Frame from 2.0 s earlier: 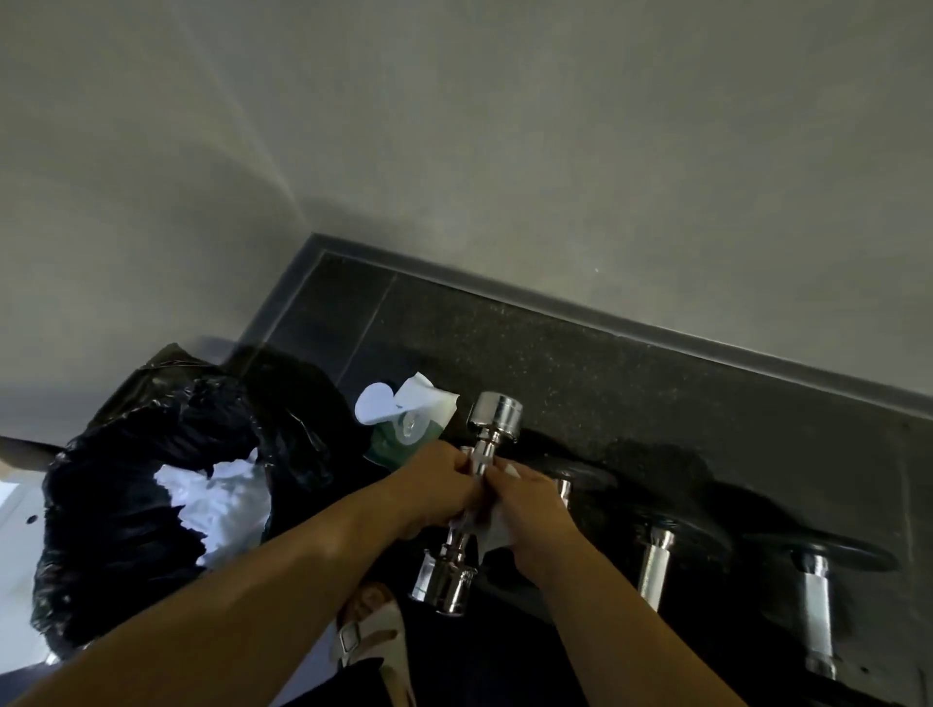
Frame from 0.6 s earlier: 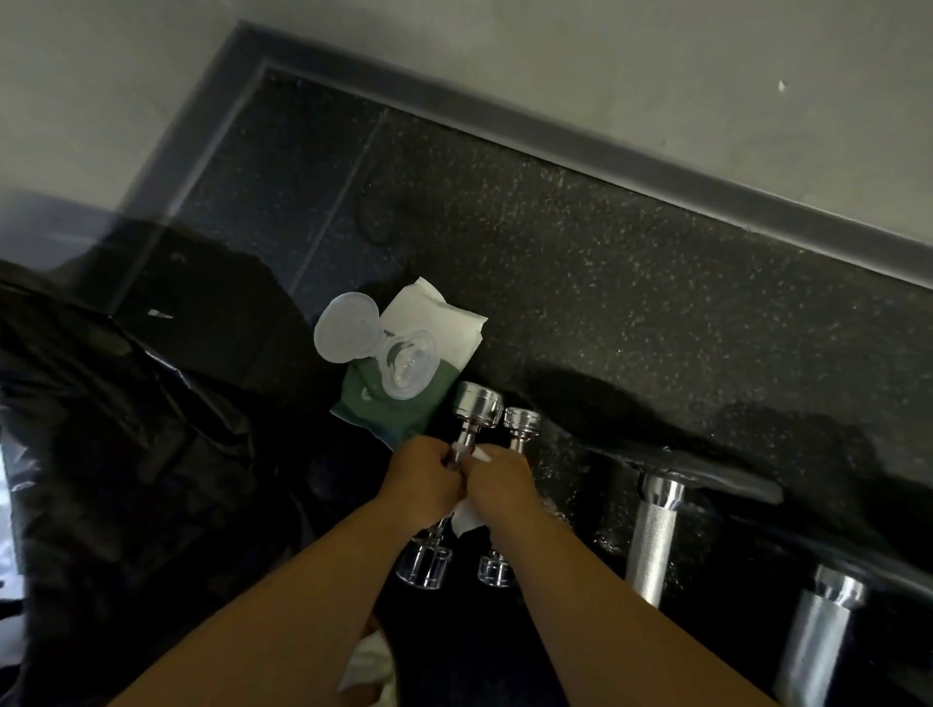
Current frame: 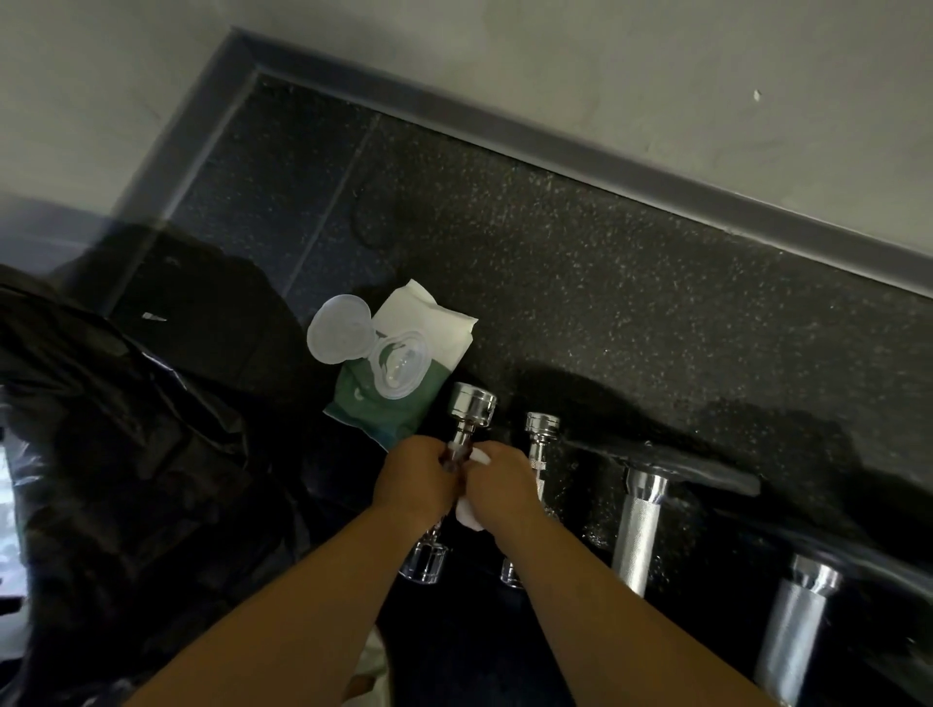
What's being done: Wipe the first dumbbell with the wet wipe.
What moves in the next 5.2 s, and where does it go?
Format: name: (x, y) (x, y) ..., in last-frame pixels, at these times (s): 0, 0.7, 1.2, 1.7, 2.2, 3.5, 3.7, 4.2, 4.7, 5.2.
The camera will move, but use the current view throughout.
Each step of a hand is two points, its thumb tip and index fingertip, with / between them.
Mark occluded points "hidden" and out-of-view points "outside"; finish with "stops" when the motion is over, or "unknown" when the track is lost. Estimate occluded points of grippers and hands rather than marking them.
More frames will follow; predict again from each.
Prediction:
chrome dumbbell with larger heads: (446, 481) (455, 667) stops
chrome dumbbell with smaller heads: (532, 484) (525, 502) (512, 491) (520, 465) hidden hidden hidden hidden hidden hidden
white wet wipe: (469, 503) (533, 412) (543, 404) (629, 407) hidden hidden hidden hidden hidden hidden
left hand: (457, 462)/(456, 476) (542, 491)/(523, 503) (511, 496)/(510, 512) (544, 447)/(544, 488) unknown
right hand: (469, 463)/(450, 470) (535, 362)/(526, 358) (544, 350)/(536, 353) (658, 293)/(610, 312) unknown

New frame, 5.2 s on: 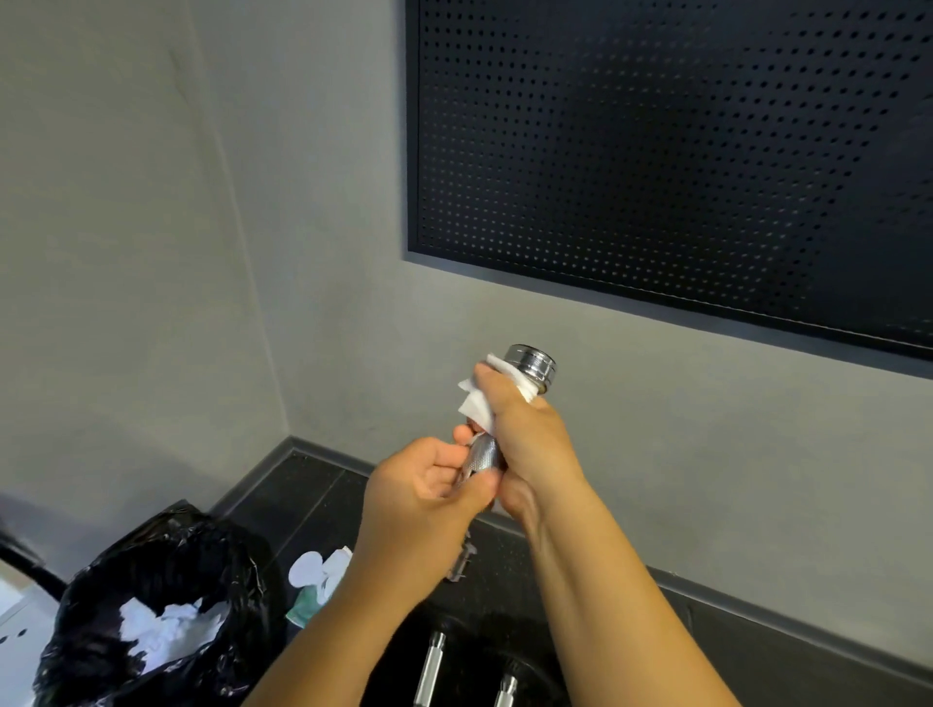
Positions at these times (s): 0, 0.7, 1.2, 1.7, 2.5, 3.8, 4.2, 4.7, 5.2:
chrome dumbbell with smaller heads: (487, 455) (490, 463) (464, 441) (447, 442) (459, 440) (432, 452) (435, 460) (422, 460) (418, 466)
white wet wipe: (491, 394) (496, 399) (469, 409) (450, 422) (450, 426) (435, 518) (437, 507) (421, 508) (420, 509)
left hand: (488, 471)/(485, 455) (503, 497)/(481, 461) (472, 478)/(480, 505) (442, 484)/(444, 516) (446, 497)/(433, 514) (419, 369)/(447, 386) (442, 386)/(428, 428) (427, 379)/(434, 402) (410, 389)/(426, 410)
right hand: (473, 367)/(475, 368) (478, 375)/(482, 370) (435, 397)/(435, 412) (407, 424)/(413, 436) (421, 431)/(418, 442) (397, 521)/(381, 549) (409, 520)/(418, 546) (387, 522)/(386, 540) (393, 530)/(392, 544)

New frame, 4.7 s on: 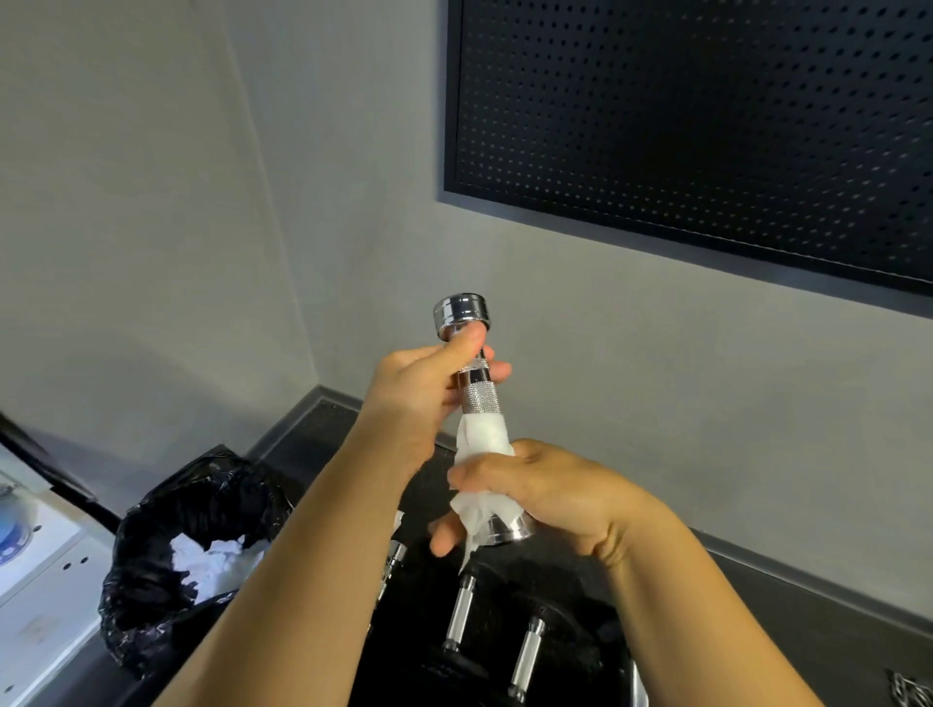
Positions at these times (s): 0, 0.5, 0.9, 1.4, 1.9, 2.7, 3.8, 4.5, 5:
chrome dumbbell with smaller heads: (483, 418) (477, 425) (469, 432) (420, 418) (442, 441) (453, 450) (450, 451) (457, 460) (466, 456)
white wet wipe: (483, 469) (482, 470) (490, 473) (606, 404) (533, 443) (552, 456) (530, 464) (538, 472) (555, 458)
left hand: (487, 330)/(493, 356) (468, 340)/(482, 364) (457, 368)/(465, 376) (397, 380)/(399, 380) (417, 399)/(433, 393) (435, 393)/(450, 400) (426, 382)/(448, 398) (447, 424)/(456, 427) (463, 416)/(467, 407)
right hand: (447, 483)/(446, 502) (453, 491)/(452, 505) (451, 467)/(473, 510) (617, 366)/(559, 397) (545, 429)/(527, 408) (573, 431)/(557, 465) (545, 445)/(532, 459) (558, 439)/(497, 460) (590, 422)/(518, 452)

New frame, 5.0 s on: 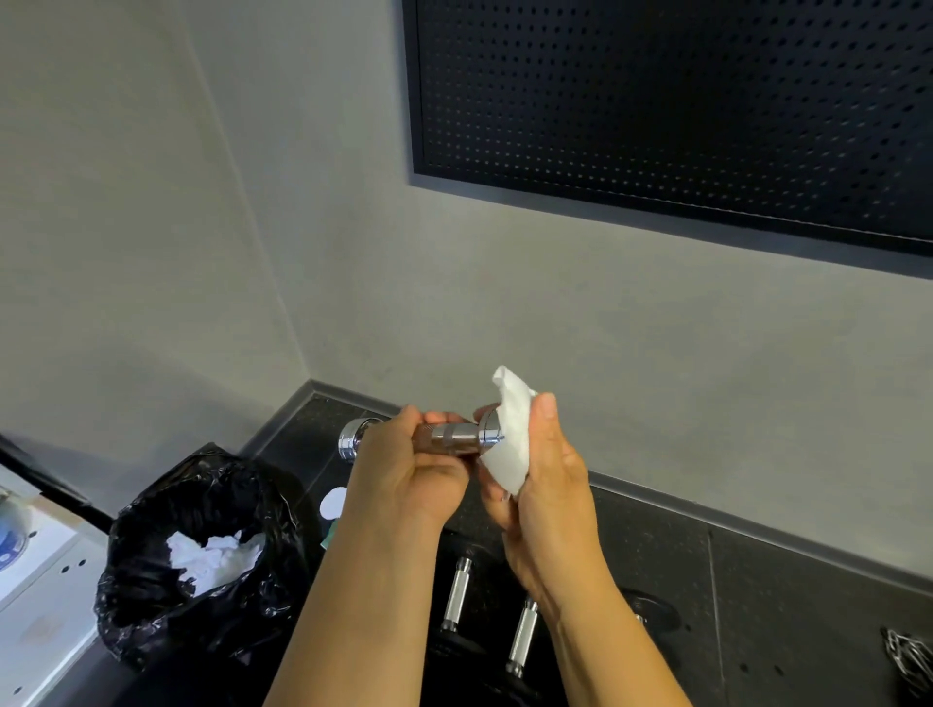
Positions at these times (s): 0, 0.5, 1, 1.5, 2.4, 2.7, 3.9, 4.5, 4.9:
chrome dumbbell with smaller heads: (433, 437) (434, 425) (470, 447) (518, 480) (503, 487) (503, 480) (492, 508) (489, 496) (489, 507)
white wet wipe: (509, 431) (512, 434) (510, 416) (474, 379) (518, 385) (527, 396) (561, 416) (539, 438) (564, 432)
left hand: (426, 397)/(434, 389) (432, 385)/(454, 393) (491, 399)/(482, 386) (558, 433)/(538, 404) (521, 468)/(524, 436) (513, 465)/(514, 459) (521, 521)/(531, 507) (551, 490)/(539, 504) (555, 489)/(528, 521)
right hand: (541, 394)/(473, 428) (545, 398)/(464, 415) (532, 352)/(516, 341) (454, 344)/(501, 335) (482, 368)/(491, 377) (495, 387)/(509, 392) (527, 395)/(531, 389) (512, 408)/(490, 417) (560, 409)/(505, 408)

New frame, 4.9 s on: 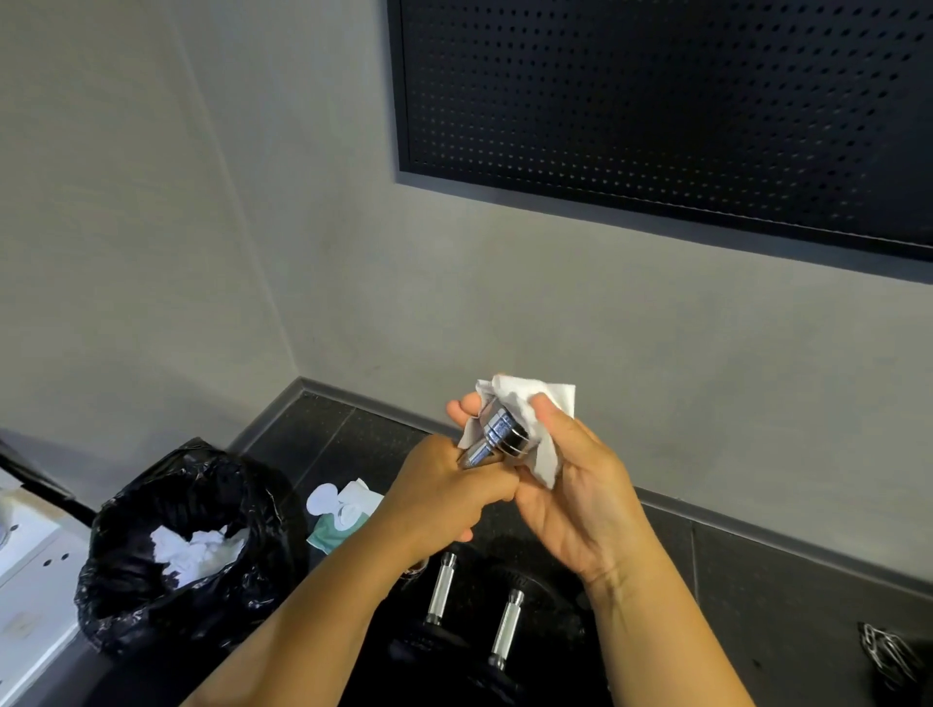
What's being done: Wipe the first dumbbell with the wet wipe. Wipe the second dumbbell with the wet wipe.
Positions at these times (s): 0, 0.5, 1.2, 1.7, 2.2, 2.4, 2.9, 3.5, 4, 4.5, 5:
chrome dumbbell with smaller heads: (455, 488) (465, 486) (458, 497) (420, 491) (407, 473) (403, 469) (398, 482) (389, 532) (387, 565) stops
white wet wipe: (528, 415) (526, 401) (515, 406) (462, 476) (440, 456) (434, 454) (422, 475) (403, 533) (398, 565) stops
left hand: (521, 473)/(490, 500) (536, 471)/(497, 498) (518, 475)/(487, 497) (430, 470)/(444, 479) (421, 460)/(438, 461) (416, 462)/(430, 463) (404, 486)/(406, 488) (398, 533)/(398, 539) (388, 576)/(397, 573) (386, 578)/(397, 577) (390, 573)/(390, 579)
right hand: (523, 392)/(472, 392) (538, 375)/(480, 387) (495, 375)/(477, 384) (454, 465)/(444, 458) (424, 469)/(409, 462) (416, 469)/(408, 464) (406, 487)/(400, 484) (400, 536)/(389, 527) (395, 571)/(388, 556) (395, 569)/(390, 559) (398, 572)/(389, 574)

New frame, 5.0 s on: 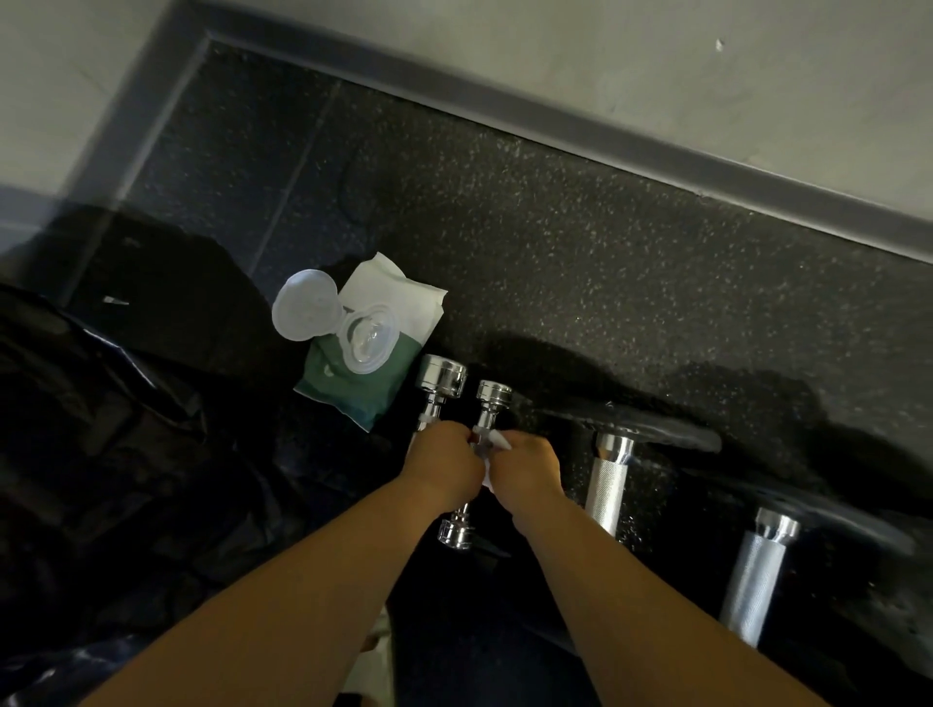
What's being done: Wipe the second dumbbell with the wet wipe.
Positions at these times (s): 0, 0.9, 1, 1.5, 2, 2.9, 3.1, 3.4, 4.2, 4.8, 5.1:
black plate dumbbell with chrome handle: (605, 496) (584, 504) (580, 489) (772, 575) hidden hidden hidden hidden hidden hidden hidden
white wet wipe: (493, 449) (723, 399) (778, 406) hidden hidden hidden hidden hidden hidden hidden hidden
left hand: (478, 450)/(477, 456) (607, 478)/(604, 471) (606, 459)/(608, 454) (900, 449)/(892, 487) unknown
right hand: (492, 449)/(478, 460) (739, 372)/(756, 443) (804, 384)/(809, 465) unknown

